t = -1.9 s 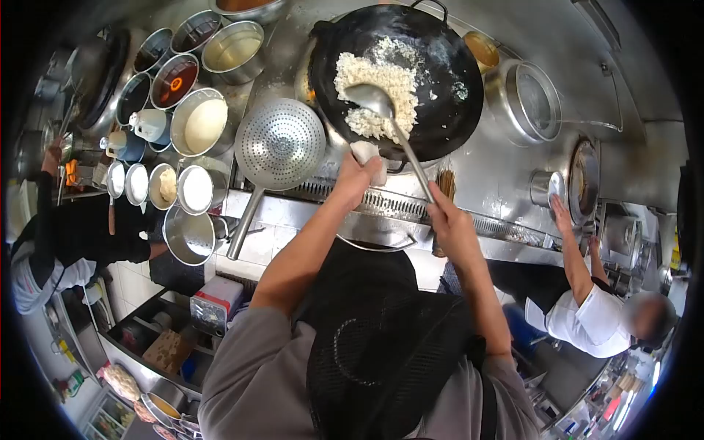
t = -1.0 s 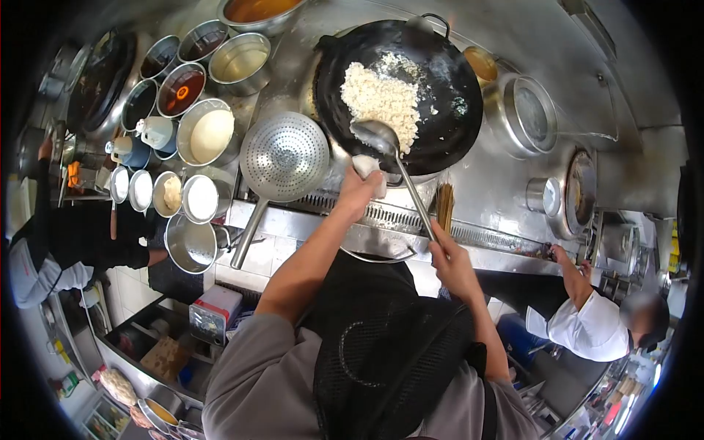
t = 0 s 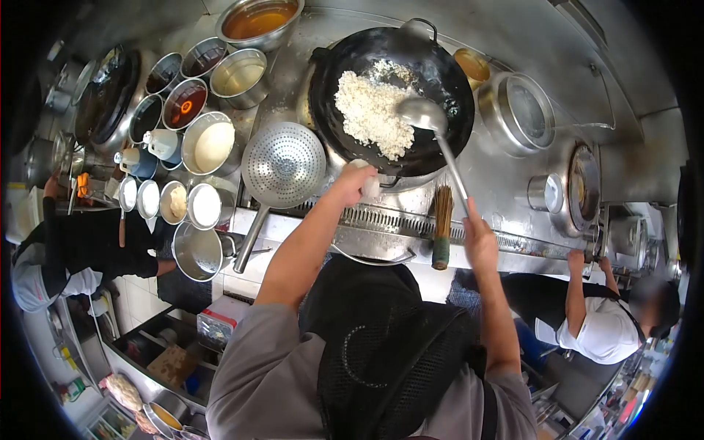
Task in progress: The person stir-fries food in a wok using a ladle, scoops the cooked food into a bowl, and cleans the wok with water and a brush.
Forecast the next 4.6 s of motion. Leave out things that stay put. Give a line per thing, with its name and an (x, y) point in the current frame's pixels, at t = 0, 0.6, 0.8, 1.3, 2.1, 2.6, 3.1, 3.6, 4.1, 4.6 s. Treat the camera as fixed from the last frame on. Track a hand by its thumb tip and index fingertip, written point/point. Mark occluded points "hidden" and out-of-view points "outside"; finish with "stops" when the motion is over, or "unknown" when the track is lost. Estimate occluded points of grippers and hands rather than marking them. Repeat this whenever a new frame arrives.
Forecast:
black wok: (392, 102) (404, 138) (395, 166) (396, 136) (383, 152) (387, 152) (391, 110) (387, 108) stops
long metal ladle with wooden grip: (444, 147) (430, 169) (430, 205) (425, 165) (419, 184) (427, 202) (453, 147) (424, 145) (404, 171) (449, 149)
white cloth: (365, 177) (386, 219) (386, 267) (381, 219) (362, 265) (375, 225) (367, 182) stops
left hand: (375, 169)/(374, 164) (392, 211)/(394, 208) (392, 244)/(393, 240) (385, 217)/(384, 213) (374, 245)/(374, 237) (376, 226)/(379, 221) (373, 174)/(373, 171) (377, 171)/(374, 167) stops
right hand: (466, 222)/(470, 199) (469, 223)/(466, 202) (470, 248)/(468, 226) (460, 222)/(458, 197) (451, 240)/(449, 213) (478, 255)/(467, 227) (466, 221)/(469, 200) (461, 212)/(460, 186) (436, 234)/(437, 211) (491, 202)/(484, 178)

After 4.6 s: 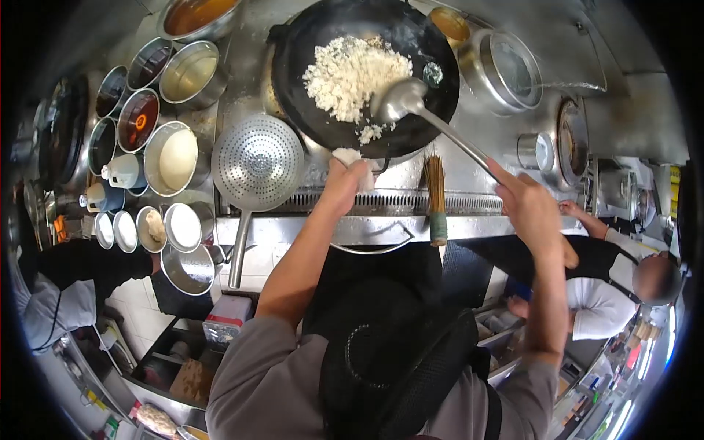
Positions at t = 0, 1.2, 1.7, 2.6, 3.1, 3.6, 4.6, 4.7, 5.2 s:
black wok: (365, 79) (374, 76) (386, 122) (389, 127) (370, 98) (389, 119) (397, 134) (398, 155) (405, 123)
long metal ladle with wooden grip: (443, 128) (392, 146) (459, 188) (428, 165) (466, 168) (445, 183) (465, 211) (473, 216) (493, 227)
white cloth: (355, 166) (353, 165) (371, 216) (372, 206) (348, 203) (359, 225) (367, 223) (374, 249) (350, 234)
left hand: (364, 158)/(361, 147) (361, 152)/(364, 151) (378, 194)/(377, 183) (378, 204)/(374, 196) (352, 197)/(342, 183) (363, 224)/(352, 206) (376, 218)/(376, 213) (380, 230)/(381, 224) (356, 235)/(340, 220)
right hand: (494, 185)/(485, 159) (433, 191)/(431, 168) (514, 245)/(505, 220) (475, 214)/(468, 191) (473, 228)/(476, 201) (472, 204)/(484, 226) (498, 257)/(479, 231) (504, 258)/(484, 232) (517, 262)/(496, 240)

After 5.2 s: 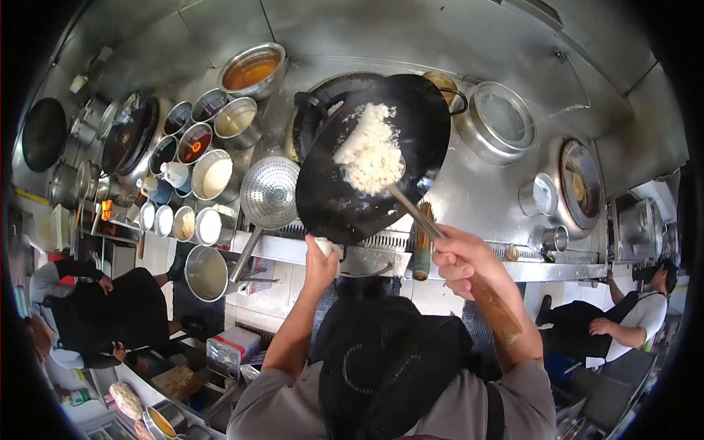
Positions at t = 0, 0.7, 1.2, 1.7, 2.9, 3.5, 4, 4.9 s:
black wok: (374, 158) (375, 167) (400, 227) (431, 369) (421, 420) outside outside outside
long metal ladle with wooden grip: (409, 207) (402, 220) (421, 372) outside outside outside outside outside
white cloth: (327, 246) (336, 251) (314, 276) (337, 298) (380, 327) (380, 380) outside outside
left hand: (332, 248)/(320, 233) (345, 243)/(348, 237) (320, 278)/(322, 273) (336, 305)/(341, 305) (380, 339)/(400, 347) (382, 390)/(394, 395) outside outside
right hand: (439, 239)/(424, 227) (422, 279)/(420, 250) (394, 413)/(409, 385) outside (314, 424)/outside (268, 434)/outside outside outside

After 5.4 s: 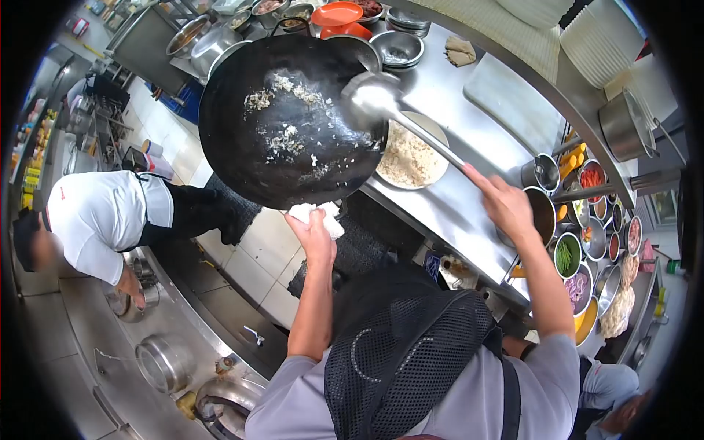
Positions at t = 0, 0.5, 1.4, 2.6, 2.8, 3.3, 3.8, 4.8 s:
black wok: (293, 121) (297, 121) (297, 119) (294, 125) (289, 133) (280, 189) (236, 330) (224, 392)
long metal ladle with wooden grip: (420, 133) (396, 135) (410, 157) (394, 156) (439, 160) (363, 200) (266, 327) (139, 331)
white cloth: (319, 218) (314, 222) (310, 217) (303, 227) (302, 232) (282, 294) (270, 397) (238, 368)
left hand: (318, 207)/(302, 200) (314, 212)/(300, 203) (311, 207)/(297, 199) (305, 216)/(292, 208) (303, 220)/(291, 212) (278, 283)/(279, 280) (280, 390)/(274, 388) (238, 373)/(240, 374)
right hand: (487, 190)/(464, 162) (466, 179)/(439, 154) (483, 200)/(454, 176) (471, 196)/(439, 175) (510, 205)/(482, 181) (429, 253)/(413, 230) (324, 321)/(299, 313) (163, 306)/(149, 307)

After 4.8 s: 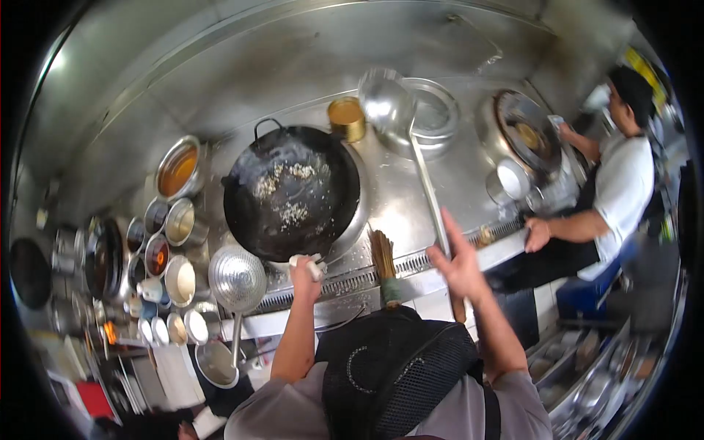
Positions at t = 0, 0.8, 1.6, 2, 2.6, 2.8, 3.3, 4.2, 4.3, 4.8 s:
long metal ladle with wooden grip: (419, 159) (358, 126) (403, 120) (429, 139) (416, 112) (443, 123) (433, 116) (441, 127) (423, 108) (384, 95)
white cloth: (309, 266) (283, 330) (281, 323) stops
left hand: (304, 255)/(303, 253) (284, 328)/(273, 323) (257, 328)/(234, 318) (301, 286)/(286, 272) (328, 258)/(322, 260) (324, 260)/(317, 261) (299, 283)/(287, 279) (303, 301)/(298, 299) (303, 303)/(298, 300) (300, 319)/(295, 318)
right hand: (435, 247)/(446, 211) (360, 131)/(363, 136) (429, 168)/(435, 147) (430, 149)/(431, 156) (423, 139)/(426, 133) (445, 152)/(451, 139) (431, 108)/(435, 110) (443, 122)/(450, 126) (431, 110)/(439, 115) (395, 125)/(396, 119)

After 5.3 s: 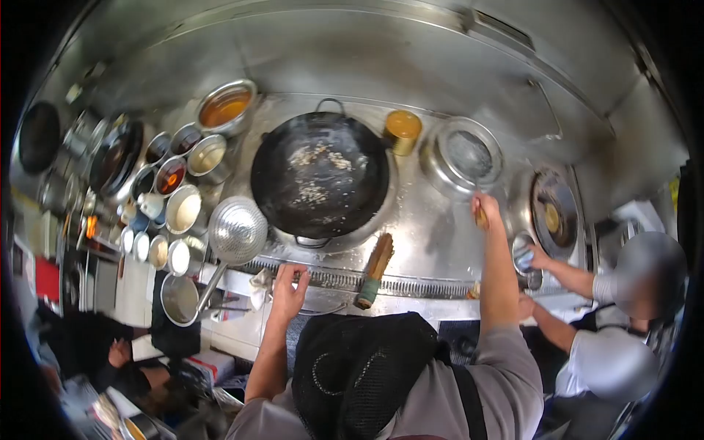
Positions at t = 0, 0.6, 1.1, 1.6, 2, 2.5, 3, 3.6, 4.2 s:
long metal ladle with wooden grip: (476, 189) (471, 153) (485, 187) (447, 207) (382, 210) (454, 185) (485, 185) (472, 188) (490, 175)
left hand: (306, 273)/(303, 268) (356, 258)/(355, 251) (329, 242)/(327, 237) (348, 182)/(344, 178) (343, 190)/(344, 189) (347, 208)/(353, 203) (406, 198)/(414, 191) (493, 167)/(480, 165) (386, 204)/(382, 201)
right hand: (477, 190)/(479, 196) (472, 175)/(471, 172) (485, 199)/(486, 204) (478, 246)/(476, 249) (403, 285)/(410, 258) (448, 224)/(457, 213) (483, 196)/(476, 194) (452, 212)/(452, 212) (484, 190)/(490, 184)

